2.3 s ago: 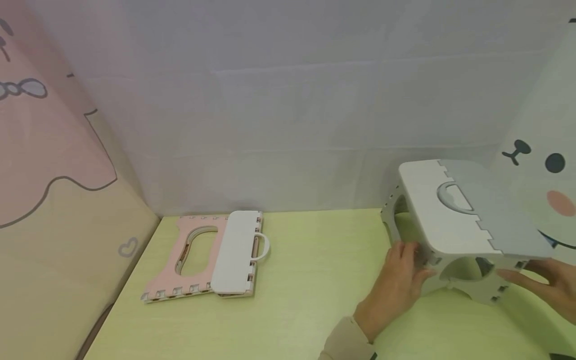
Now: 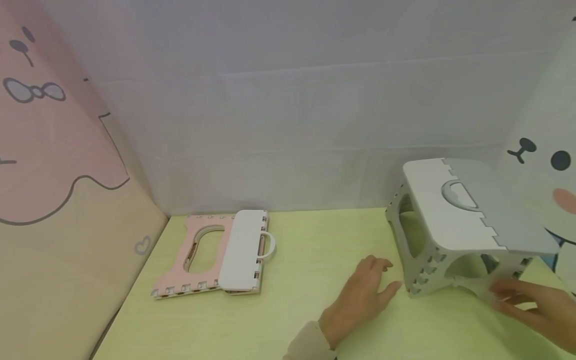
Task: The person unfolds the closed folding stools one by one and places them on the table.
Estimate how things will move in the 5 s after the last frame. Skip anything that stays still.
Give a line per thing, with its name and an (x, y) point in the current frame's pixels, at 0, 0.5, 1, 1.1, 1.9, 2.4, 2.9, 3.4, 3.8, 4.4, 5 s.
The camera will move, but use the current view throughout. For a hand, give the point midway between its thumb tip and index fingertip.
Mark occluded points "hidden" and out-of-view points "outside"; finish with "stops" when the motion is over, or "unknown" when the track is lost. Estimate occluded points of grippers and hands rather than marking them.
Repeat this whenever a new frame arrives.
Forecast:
left hand: (394, 274) (384, 280) (372, 283) (371, 283) (352, 287) (339, 287) (327, 285) (316, 282) (307, 282) (296, 281) (283, 278)

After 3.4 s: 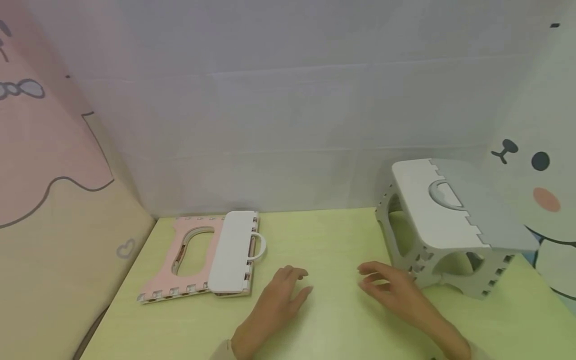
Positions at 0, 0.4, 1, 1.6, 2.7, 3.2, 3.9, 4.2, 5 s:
left hand: (306, 283) (298, 282) (286, 282) (274, 279) (251, 274) (240, 274) (225, 272) (219, 272) (208, 275)
right hand: (358, 278) (348, 276) (337, 270) (328, 267) (304, 268) (298, 266) (288, 263) (284, 262) (275, 262)

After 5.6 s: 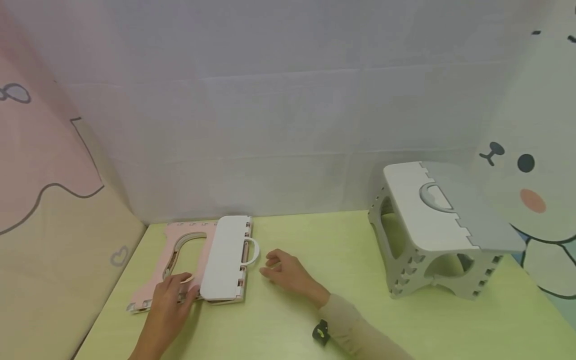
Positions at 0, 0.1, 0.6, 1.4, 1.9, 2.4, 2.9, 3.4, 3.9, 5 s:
right hand: (262, 266) (260, 264) (256, 264) (250, 259) (251, 257) (250, 256) (251, 255) (251, 255) (252, 254) (256, 254)

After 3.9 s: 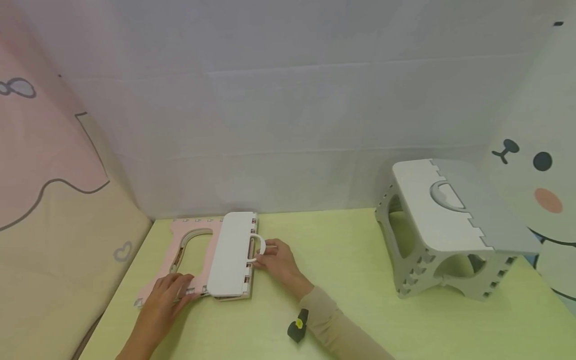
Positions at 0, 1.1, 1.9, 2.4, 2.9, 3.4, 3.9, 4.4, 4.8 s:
pink and white folding stool: (212, 257) (215, 258) (222, 257) (228, 257) (235, 256) (245, 254) (253, 253) (262, 252) (270, 249)
left hand: (195, 288) (197, 290) (204, 290) (211, 289) (219, 289) (228, 289) (238, 290) (248, 290) (257, 290)
right hand: (257, 251) (261, 251) (267, 248) (274, 247) (282, 243) (291, 239) (298, 233) (306, 227) (313, 223)

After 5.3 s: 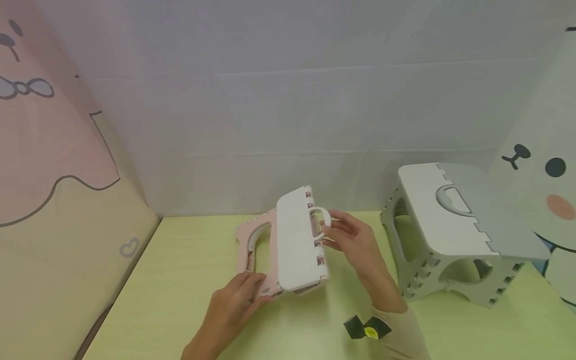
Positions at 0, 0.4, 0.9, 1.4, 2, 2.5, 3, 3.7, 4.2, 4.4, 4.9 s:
pink and white folding stool: (282, 247) (287, 246) (294, 245) (297, 243) (302, 241) (302, 240) (303, 241) (307, 241) stops
left hand: (268, 289) (273, 290) (280, 290) (286, 290) (291, 292) (296, 291) (299, 291) (307, 289) (309, 287) (309, 285) (309, 282)
right hand: (323, 220) (327, 218) (331, 214) (329, 210) (324, 204) (323, 202) (321, 200) (313, 200) (309, 200) (307, 200) (304, 200)

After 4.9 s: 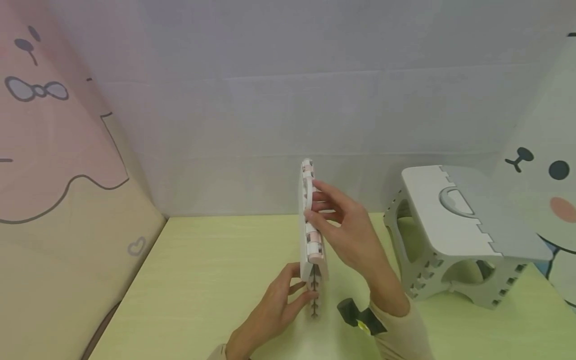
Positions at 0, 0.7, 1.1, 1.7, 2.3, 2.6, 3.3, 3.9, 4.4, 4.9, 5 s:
right hand: (308, 199) (310, 204) (315, 207) (323, 215) (324, 227) (325, 232) (326, 242) (326, 250) (325, 259) (324, 267) (323, 269)

